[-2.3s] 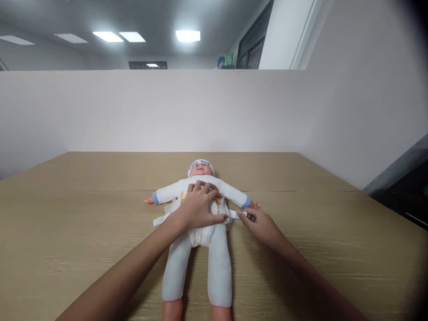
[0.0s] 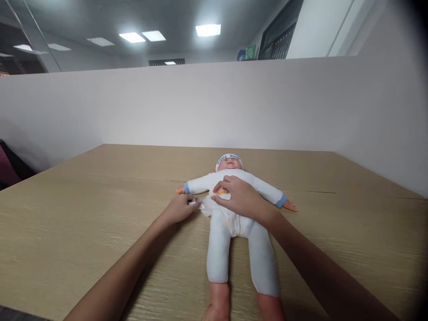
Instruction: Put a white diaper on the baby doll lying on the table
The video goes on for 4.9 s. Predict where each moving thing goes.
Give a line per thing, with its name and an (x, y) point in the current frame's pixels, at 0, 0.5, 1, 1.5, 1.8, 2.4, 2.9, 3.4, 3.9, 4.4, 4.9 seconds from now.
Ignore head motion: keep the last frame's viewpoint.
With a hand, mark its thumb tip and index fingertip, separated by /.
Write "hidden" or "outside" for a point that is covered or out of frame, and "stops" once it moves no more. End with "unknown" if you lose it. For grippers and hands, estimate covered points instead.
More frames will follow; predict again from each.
left hand: (201, 199)/(191, 207) (226, 180)/(217, 194) (220, 187)/(216, 190) (216, 184)/(212, 185) (234, 237)/(229, 241) (238, 230)/(222, 232) (235, 230)/(227, 230) (235, 230)/(229, 229) (234, 223)/(216, 215) (234, 225)/(228, 222) (228, 214)/(227, 215)
right hand: (214, 194)/(215, 193) (217, 193)/(215, 180) (221, 187)/(216, 180) (241, 189)/(228, 175) (256, 235)/(247, 238) (246, 235)/(247, 235) (246, 239)/(246, 232) (246, 234)/(249, 228) (250, 226)/(260, 216) (250, 226)/(255, 232) (249, 223)/(250, 226)

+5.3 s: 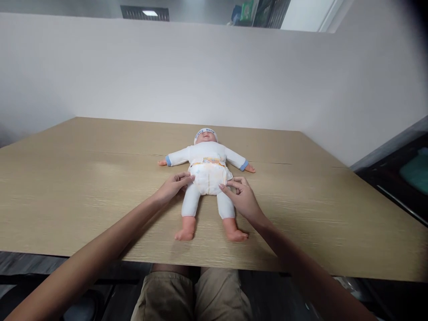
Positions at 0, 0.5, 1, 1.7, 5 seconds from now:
baby doll in white outfit: (207, 169) (208, 171) (222, 188) outside outside
white diaper: (208, 177) (210, 177) (226, 197) outside (225, 278)
left hand: (196, 176)/(196, 180) (185, 165)/(182, 153) (189, 171)/(182, 161) unknown
right hand: (220, 184)/(222, 185) (238, 168)/(241, 157) (237, 165)/(232, 157) (235, 308)/(213, 286) (233, 296)/(249, 269)

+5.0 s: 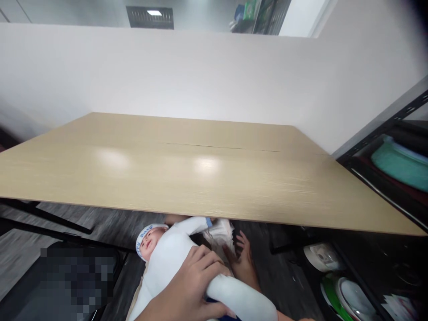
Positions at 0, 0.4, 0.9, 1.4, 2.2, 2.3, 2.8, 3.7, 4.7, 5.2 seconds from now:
baby doll in white outfit: (189, 280) (193, 279) (188, 279) (187, 281) (182, 289) (179, 290) (186, 307) (220, 234) (212, 179) (212, 152)
white diaper: (221, 235) (216, 235) (223, 245) (226, 250) (221, 241) stops
left hand: (237, 317)/(232, 282) (239, 315)/(232, 287) (232, 303)/(231, 286) (230, 293)/(229, 286) outside/(223, 292) (225, 313)/(218, 296) outside (184, 210)/(186, 191) (182, 166)/(176, 163) (186, 144)/(181, 138)
right hand: (226, 244)/(239, 228) (210, 235)/(215, 220) (225, 219)/(223, 211) (244, 219)/(236, 220) (193, 240)/(182, 229) (187, 242)/(180, 233) (207, 249)/(185, 221) (248, 200)/(244, 196) (237, 170)/(241, 169) (231, 147)/(235, 147)

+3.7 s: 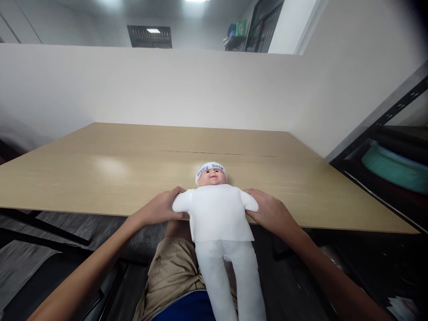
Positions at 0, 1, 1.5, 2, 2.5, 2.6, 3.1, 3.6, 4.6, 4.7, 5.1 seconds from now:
baby doll in white outfit: (222, 237) (212, 180) (210, 154) (210, 148) stops
left hand: (186, 215)/(188, 196) (183, 172)/(177, 169) (186, 152)/(181, 146) (185, 148)/(182, 143) (182, 149)/(180, 144) (182, 148)/(179, 145) (178, 144)/(176, 145) (175, 144)/(174, 147) (174, 145)/(174, 147) (174, 144)/(174, 147) (172, 148)/(171, 149)
right hand: (248, 204)/(244, 199) (235, 175)/(239, 174) (229, 153)/(233, 153) (229, 149)/(233, 144) (236, 152)/(238, 148) (237, 151)/(238, 147) (243, 150)/(243, 147) (245, 152)/(245, 151) (244, 151)/(244, 152) (244, 151)/(244, 151) (248, 155)/(248, 153)

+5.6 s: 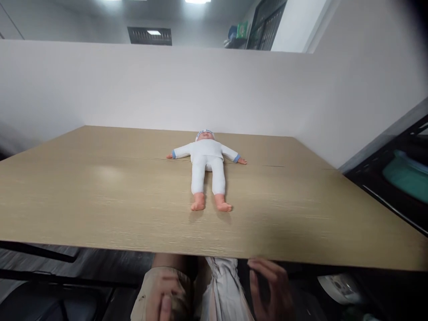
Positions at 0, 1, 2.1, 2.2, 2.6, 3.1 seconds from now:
white diaper: (223, 292) outside (214, 303) (214, 299) (214, 305) (213, 278)
left hand: (176, 284)/(181, 284) outside/(205, 306) (205, 309)/(202, 284) (204, 307)/(201, 285) (206, 308)/(201, 284) (197, 303)/(198, 278)
right hand: (248, 274)/(247, 264) outside/(272, 307) (238, 255)/(235, 243) (240, 248)/(236, 236) (227, 258)/(228, 235) (195, 238)/(197, 213)

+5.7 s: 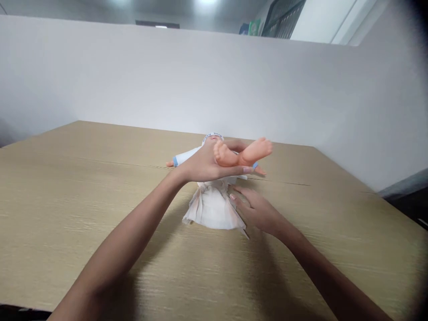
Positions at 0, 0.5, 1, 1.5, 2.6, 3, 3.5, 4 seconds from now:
baby doll in white outfit: (215, 164) (222, 176) (216, 175) (216, 175) (215, 169) (216, 189) (217, 193) (217, 193)
white diaper: (215, 202) (219, 214) (219, 214) (217, 211) (215, 170) (216, 193) (219, 196) (217, 201)
left hand: (254, 172)/(255, 159) (221, 214)/(231, 197) (173, 215)/(201, 214) (203, 232)/(206, 209) (210, 151)/(208, 153) (207, 168)/(208, 175) (225, 171)/(224, 169) (240, 196)/(236, 181)
right hand: (232, 195)/(227, 188) (240, 205)/(232, 185) (252, 220)/(233, 218) (230, 232)/(226, 207) (224, 154)/(222, 160) (231, 174)/(228, 180) (248, 196)/(251, 197) (251, 196)/(257, 206)

